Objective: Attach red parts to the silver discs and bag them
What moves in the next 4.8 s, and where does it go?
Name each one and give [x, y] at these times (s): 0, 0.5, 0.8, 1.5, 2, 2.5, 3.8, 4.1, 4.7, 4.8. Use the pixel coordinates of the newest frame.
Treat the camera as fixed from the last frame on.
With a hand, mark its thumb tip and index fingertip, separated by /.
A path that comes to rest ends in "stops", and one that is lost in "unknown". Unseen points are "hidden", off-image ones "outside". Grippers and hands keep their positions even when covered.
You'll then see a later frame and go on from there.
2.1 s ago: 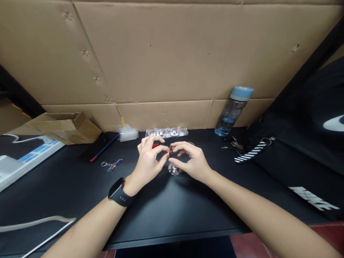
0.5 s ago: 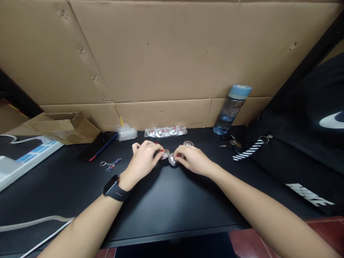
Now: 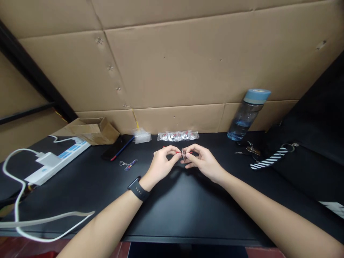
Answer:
silver disc with red part: [183, 156] [186, 154] [189, 151] [197, 143] [202, 144] [210, 172] [193, 165] [189, 162] [188, 159] [187, 159]
silver disc: [182, 155] [184, 154] [187, 151] [196, 143] [200, 143] hidden hidden hidden hidden hidden
clear plastic bag: hidden hidden hidden [159, 142] [194, 169] [194, 168] [190, 165] [190, 165] [185, 157] [185, 155]
left hand: [181, 155]/[181, 154] [153, 150]/[149, 145] [145, 147]/[145, 146] [163, 146]/[161, 142] [194, 173]/[192, 162] [192, 185]/[201, 180] [192, 188]/[201, 178] [185, 182]/[193, 178] [178, 160]/[178, 152] [179, 160]/[176, 151]
right hand: [186, 155]/[186, 153] [185, 157]/[183, 148] [187, 156]/[186, 144] [194, 147]/[194, 136] [201, 150]/[196, 139] [214, 181]/[212, 174] [193, 164]/[194, 157] [190, 161]/[189, 155] [194, 160]/[194, 160] [194, 158]/[194, 155]

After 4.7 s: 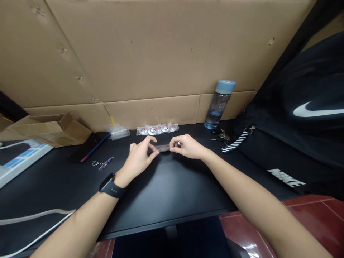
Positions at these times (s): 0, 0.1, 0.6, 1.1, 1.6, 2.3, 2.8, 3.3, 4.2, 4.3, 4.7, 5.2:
silver disc with red part: [166, 150] [166, 150] [165, 148] [165, 149] [164, 145] [146, 129] [148, 126] hidden hidden hidden hidden hidden
clear plastic bag: [163, 148] [163, 146] [165, 148] [164, 149] [164, 146] [145, 129] [149, 127] [147, 131] [142, 133] stops
left hand: [157, 152]/[156, 144] [157, 152]/[154, 143] [159, 152]/[162, 148] [161, 154]/[163, 149] [157, 147]/[158, 145] [145, 132]/[142, 132] [148, 127]/[143, 127] [143, 132]/[137, 129] [148, 151]/[152, 146] [149, 152]/[153, 147] [145, 155]/[146, 153] [146, 153]/[146, 154]
right hand: [172, 150]/[172, 150] [172, 148]/[172, 146] [173, 148]/[168, 144] [170, 151]/[168, 148] [170, 149]/[169, 138] [176, 137]/[176, 130] [183, 136]/[182, 129] [181, 141]/[179, 136] [181, 146]/[176, 140] [181, 146]/[176, 141] [180, 147]/[176, 140] [178, 146]/[174, 138]

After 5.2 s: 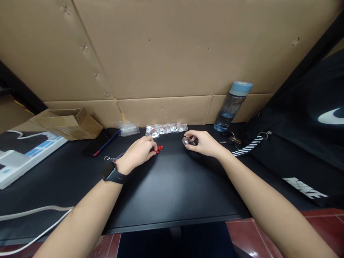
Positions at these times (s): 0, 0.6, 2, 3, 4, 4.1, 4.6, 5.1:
silver disc: [187, 141] [177, 142] [171, 152] [178, 161] stops
silver disc: hidden [189, 145] hidden [189, 145] [172, 143] [172, 143] [172, 151] [167, 151]
small red part: [156, 151] [165, 143] [175, 152] [180, 158] stops
small red part: hidden hidden hidden [161, 148] [169, 145] [169, 145] [170, 148] [170, 150]
left hand: [155, 151]/[156, 153] [166, 146]/[165, 145] [171, 153]/[172, 146] [162, 146]/[161, 147] [169, 144]/[170, 145] [169, 144]/[171, 145] [171, 147]/[172, 144] [168, 149]/[169, 150]
right hand: [188, 146]/[185, 138] [179, 149]/[178, 137] [177, 150]/[178, 153] [190, 149]/[187, 142] [173, 149]/[175, 146] [176, 145]/[175, 146] [177, 151]/[178, 153] [179, 161]/[177, 157]

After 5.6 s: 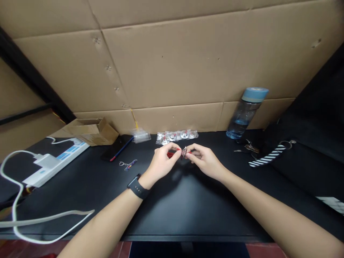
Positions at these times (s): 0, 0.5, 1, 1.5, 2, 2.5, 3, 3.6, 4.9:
silver disc: [185, 153] [185, 154] [191, 145] [195, 144] [197, 142] [202, 141] [212, 159] [206, 171] [192, 163]
silver disc: [183, 153] [183, 154] [190, 145] [194, 144] [195, 142] [200, 140] hidden hidden hidden
clear plastic bag: hidden hidden hidden hidden hidden [193, 159] [199, 165] [194, 167] [193, 167]
small red part: [180, 151] [179, 152] [185, 146] [188, 145] [190, 143] [196, 141] hidden hidden hidden
left hand: [179, 151]/[180, 152] [181, 153]/[182, 152] [152, 149]/[148, 146] [149, 148]/[148, 143] [146, 146]/[147, 140] [190, 171]/[195, 168] [197, 188]/[204, 180] [199, 195]/[208, 181] [184, 171]/[187, 165]
right hand: [187, 154]/[187, 155] [186, 154]/[182, 144] [189, 152]/[188, 138] [193, 148]/[190, 135] [194, 147]/[191, 135] [200, 147]/[195, 134] [212, 171]/[206, 162] [211, 181]/[208, 172] [205, 167]/[198, 171]

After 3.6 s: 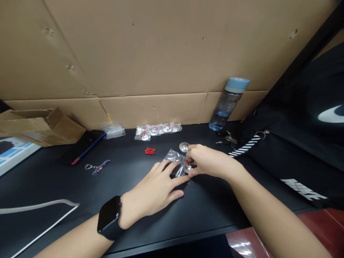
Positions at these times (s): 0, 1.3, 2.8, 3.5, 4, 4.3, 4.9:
silver disc: [189, 166] [174, 159] [166, 146] [168, 148] [169, 150] [170, 151] [169, 154]
clear plastic bag: [176, 163] [175, 163] [170, 147] [175, 158] [168, 150] [169, 151] [170, 154]
left hand: [182, 192]/[191, 177] [166, 168]/[170, 161] [168, 169]/[175, 162] [169, 163]/[169, 156] [161, 155]/[161, 149] [161, 154]/[166, 152] [167, 162]/[166, 155]
right hand: [193, 176]/[191, 167] [188, 162]/[181, 166] [191, 152]/[171, 145] [178, 156]/[174, 150] [179, 154]/[180, 154] [177, 152]/[179, 153] [177, 156]/[170, 151]

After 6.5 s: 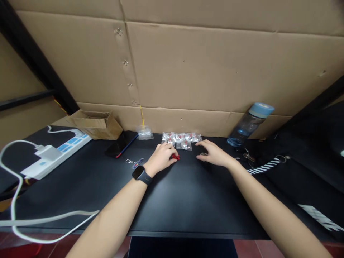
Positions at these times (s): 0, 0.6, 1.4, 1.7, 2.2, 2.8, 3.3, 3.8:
silver disc: [205, 155] [205, 153] [196, 160] [195, 160] [196, 159] [194, 159] [192, 159] [195, 165]
small red part: hidden hidden [190, 160] [189, 160] [190, 160] [189, 160] [188, 159] [197, 163]
left hand: [176, 160]/[177, 157] [181, 155]/[182, 157] [191, 160]/[192, 161] [190, 160]/[191, 161] [190, 161]/[191, 160] [188, 160]/[191, 160] [188, 159]/[189, 159] [175, 151]/[177, 149]
right hand: [198, 156]/[196, 146] [206, 157]/[204, 150] [198, 168]/[197, 155] [197, 169]/[196, 155] [197, 168]/[196, 155] [198, 167]/[199, 159] [197, 163]/[195, 159] [200, 165]/[198, 166]

